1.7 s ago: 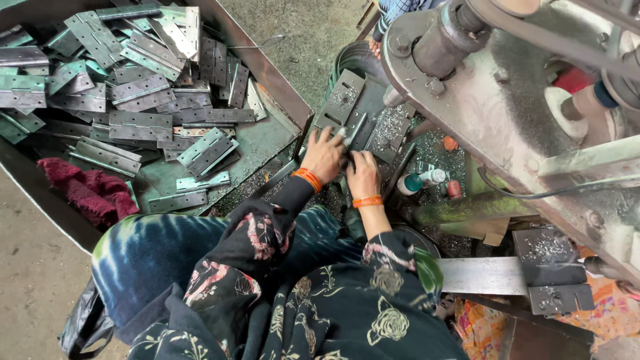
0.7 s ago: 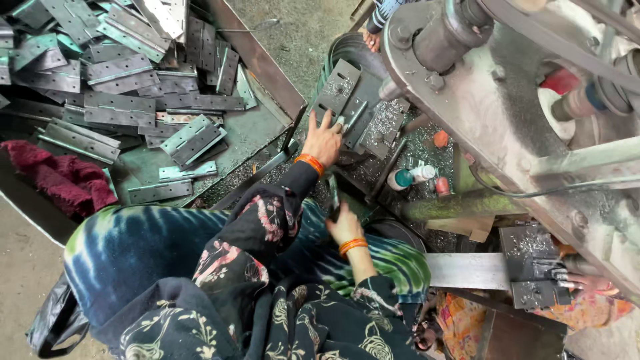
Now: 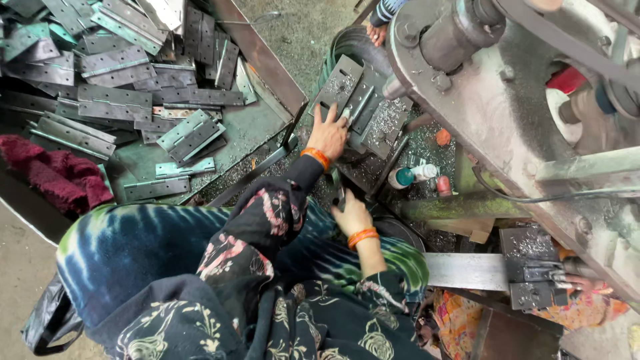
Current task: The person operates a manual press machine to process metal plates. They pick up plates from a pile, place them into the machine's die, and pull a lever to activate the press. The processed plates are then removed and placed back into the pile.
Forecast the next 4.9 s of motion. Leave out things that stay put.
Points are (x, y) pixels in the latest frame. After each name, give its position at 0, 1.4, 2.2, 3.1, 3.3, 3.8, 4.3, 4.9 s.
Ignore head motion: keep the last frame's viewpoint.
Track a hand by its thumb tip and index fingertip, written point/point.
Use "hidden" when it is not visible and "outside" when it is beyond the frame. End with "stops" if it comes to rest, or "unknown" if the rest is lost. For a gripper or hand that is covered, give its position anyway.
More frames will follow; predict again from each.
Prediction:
metal press lever handle: (338, 188) (339, 192) (351, 180) (349, 173) (347, 174) (353, 178) (359, 150) (369, 153)
steel hinge plate: (360, 108) (369, 87) (374, 81) stops
steel hinge plate: (186, 134) (186, 134) (212, 121) (258, 111) (317, 97) (367, 115) (362, 110) (362, 110)
left hand: (343, 136)/(342, 128) (360, 117)/(358, 103) (213, 133)/(205, 123) (258, 108)/(236, 89) (313, 101)/(309, 78) (362, 148)/(374, 136) (363, 238)/(368, 220) (430, 277)/(439, 261)
right hand: (332, 209)/(346, 192) (333, 211)/(348, 190) (345, 197)/(359, 178) (343, 190)/(355, 173) (343, 190)/(356, 171) (350, 192)/(359, 177) (360, 167)/(368, 158) (350, 157)/(360, 140)

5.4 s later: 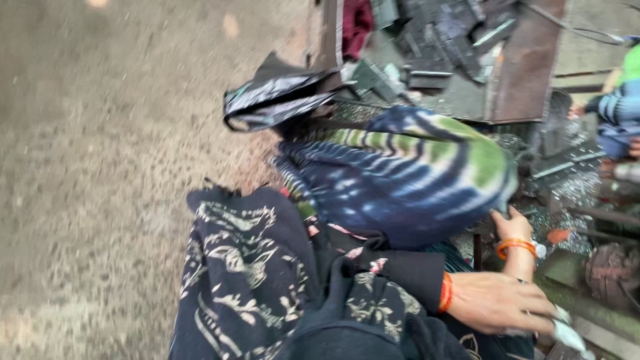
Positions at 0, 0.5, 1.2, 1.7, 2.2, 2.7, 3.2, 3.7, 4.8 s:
metal press lever handle: (503, 210) (486, 223) (485, 224) (479, 221) (473, 216) (462, 215) (479, 216) (486, 217) (479, 216)
steel hinge plate: (553, 170) (553, 170) (542, 197) (565, 193) (569, 188) (572, 187) (571, 182) stops
left hand: (515, 326)/(555, 333) (518, 298)/(552, 298) (507, 192)/(513, 186) (528, 193)/(530, 185) (520, 190)/(525, 184) (523, 188)/(526, 182) (532, 184)/(531, 177) (535, 186)/(532, 180) (542, 181)/(545, 171)
right hand: (488, 205)/(503, 205) (470, 228)/(480, 229) (462, 231)/(482, 229) (457, 227)/(479, 225) (449, 221)/(469, 220) (437, 219)/(460, 221) (461, 221)/(479, 219) (465, 225)/(480, 223) (455, 224)/(475, 222)

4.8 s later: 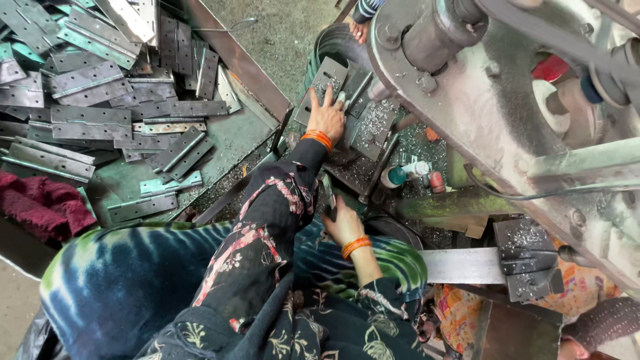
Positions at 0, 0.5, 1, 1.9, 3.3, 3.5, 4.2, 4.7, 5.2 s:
steel hinge plate: (358, 92) (362, 84) (354, 119) (349, 137) (338, 112) (342, 109) (350, 96) (352, 92) (354, 83)
left hand: (344, 113)/(342, 101) (346, 113)/(343, 104) (333, 149)/(333, 139) (325, 127)/(324, 118) (326, 142)/(324, 132) (327, 135)/(324, 131) (341, 123)/(337, 119) (335, 125)/(333, 119) (336, 118)/(334, 108)
right hand: (323, 217)/(338, 195) (315, 223)/(334, 204) (330, 210)/(346, 188) (361, 156)/(366, 143) (310, 221)/(328, 198) (324, 211)/(337, 189) (321, 212)/(336, 188) (324, 212)/(336, 193) (315, 219)/(332, 200)

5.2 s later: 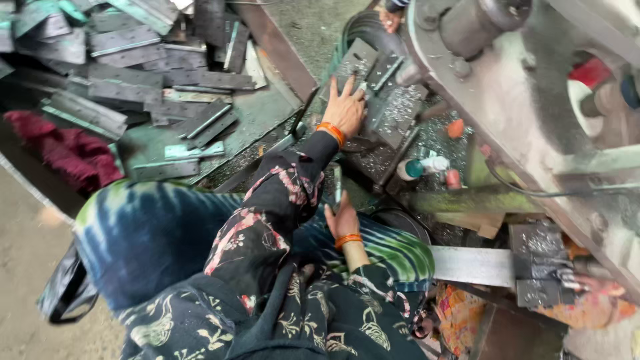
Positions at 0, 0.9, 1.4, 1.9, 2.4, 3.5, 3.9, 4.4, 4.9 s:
metal press lever handle: (337, 188) (350, 175) (352, 176) (352, 177) (339, 189) (348, 175) (339, 187) (332, 194) (339, 189)
steel hinge plate: (208, 123) (225, 113) (353, 94) (383, 116) (378, 106) (377, 94) (377, 93) (379, 88) (390, 77)
left hand: (363, 108)/(361, 98) (219, 119)/(212, 103) (325, 105)/(314, 69) (352, 141)/(354, 123) (348, 131)/(352, 123) (358, 121)/(355, 116) (359, 118)/(359, 111) (364, 116)/(362, 111) (371, 100)/(366, 94)
right hand: (328, 207)/(347, 191) (342, 192)/(359, 174) (342, 193)/(362, 172) (341, 198)/(361, 174) (327, 209)/(352, 188) (339, 197)/(357, 176) (328, 209)/(349, 190) (320, 213)/(341, 195) (327, 207)/(349, 189)

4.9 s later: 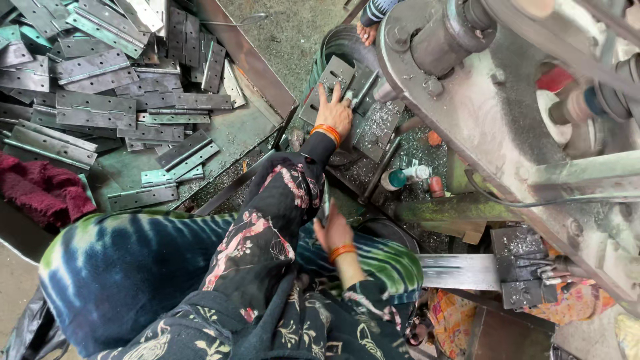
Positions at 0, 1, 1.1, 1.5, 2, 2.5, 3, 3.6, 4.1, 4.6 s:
metal press lever handle: (325, 202) (333, 191) (334, 192) (335, 188) (337, 197) (337, 197) (324, 207) (318, 209) (322, 202) (329, 195)
steel hinge plate: (364, 91) (349, 125) (349, 125) (345, 137) (369, 133) (353, 124) (350, 122) (349, 114) (355, 101) (354, 103)
left hand: (350, 111)/(346, 105) (328, 153)/(327, 144) (331, 147)/(328, 140) (336, 142)/(337, 129) (338, 122)/(340, 110) (328, 155)/(331, 140) (328, 144)/(331, 135) (330, 135)/(329, 131) (342, 124)/(340, 120) (337, 131)/(341, 119)
right hand: (315, 220)/(336, 200) (325, 210)/(343, 188) (326, 210)/(344, 188) (328, 200)/(342, 193) (386, 152)/(395, 146) (342, 162)/(347, 144) (312, 222)/(327, 210) (309, 225)/(329, 206) (313, 221)/(332, 199) (323, 213)/(337, 193)

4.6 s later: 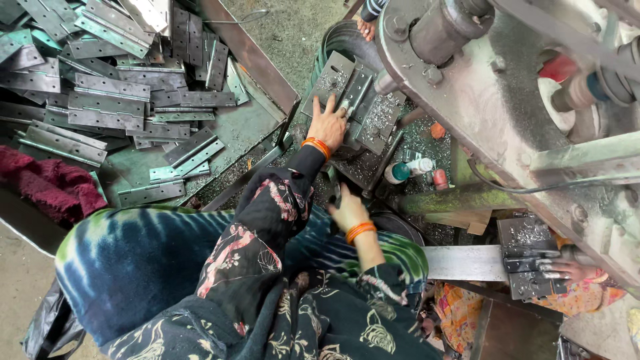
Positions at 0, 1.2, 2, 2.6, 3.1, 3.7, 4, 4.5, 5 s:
metal press lever handle: (335, 187) (332, 191) (336, 184) (336, 185) (337, 186) (326, 204) (338, 182) (333, 193) (328, 193)
steel hinge plate: (358, 96) (368, 76) (368, 76) (368, 76) (368, 76) (368, 76) (368, 76) hidden hidden
steel hinge plate: (194, 151) (194, 151) (205, 140) (337, 110) (356, 121) (350, 112) (354, 102) (358, 95) (357, 86)
left hand: (342, 124)/(346, 112) (330, 117)/(332, 99) (197, 140)/(192, 128) (321, 115)/(314, 84) (329, 150)/(336, 130) (331, 141)/(334, 128) (341, 129)/(337, 122) (347, 120)/(345, 113) (349, 120)/(347, 113)
right hand: (329, 205)/(343, 186) (321, 213)/(340, 193) (330, 204)/(346, 181) (328, 206)/(346, 181) (328, 207)/(346, 182) (317, 215)/(337, 197) (332, 200)/(345, 180) (327, 210)/(342, 189) (319, 216)/(339, 196)

